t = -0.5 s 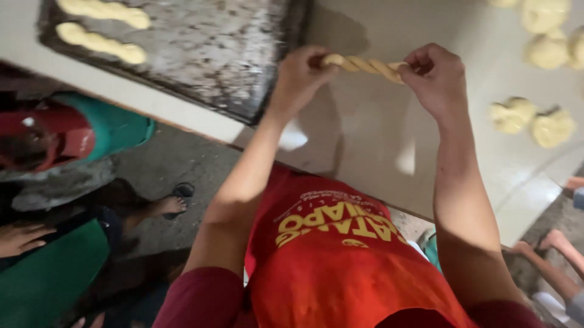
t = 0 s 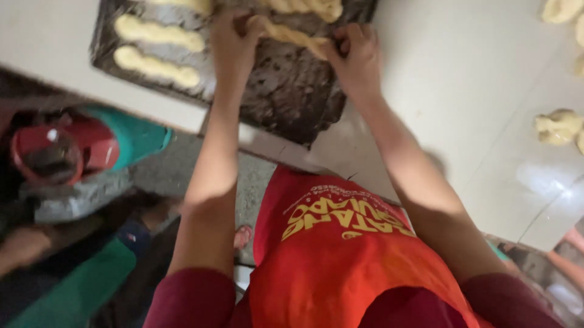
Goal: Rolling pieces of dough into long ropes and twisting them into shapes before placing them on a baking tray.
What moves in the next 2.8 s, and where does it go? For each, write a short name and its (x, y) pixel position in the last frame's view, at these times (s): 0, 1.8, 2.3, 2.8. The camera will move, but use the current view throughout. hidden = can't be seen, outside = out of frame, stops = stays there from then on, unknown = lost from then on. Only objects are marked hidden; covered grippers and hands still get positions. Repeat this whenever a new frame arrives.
twisted dough rope: (292, 36) (356, 58) stops
pale yellow dough piece: (558, 127) hidden (461, 115) (457, 145)

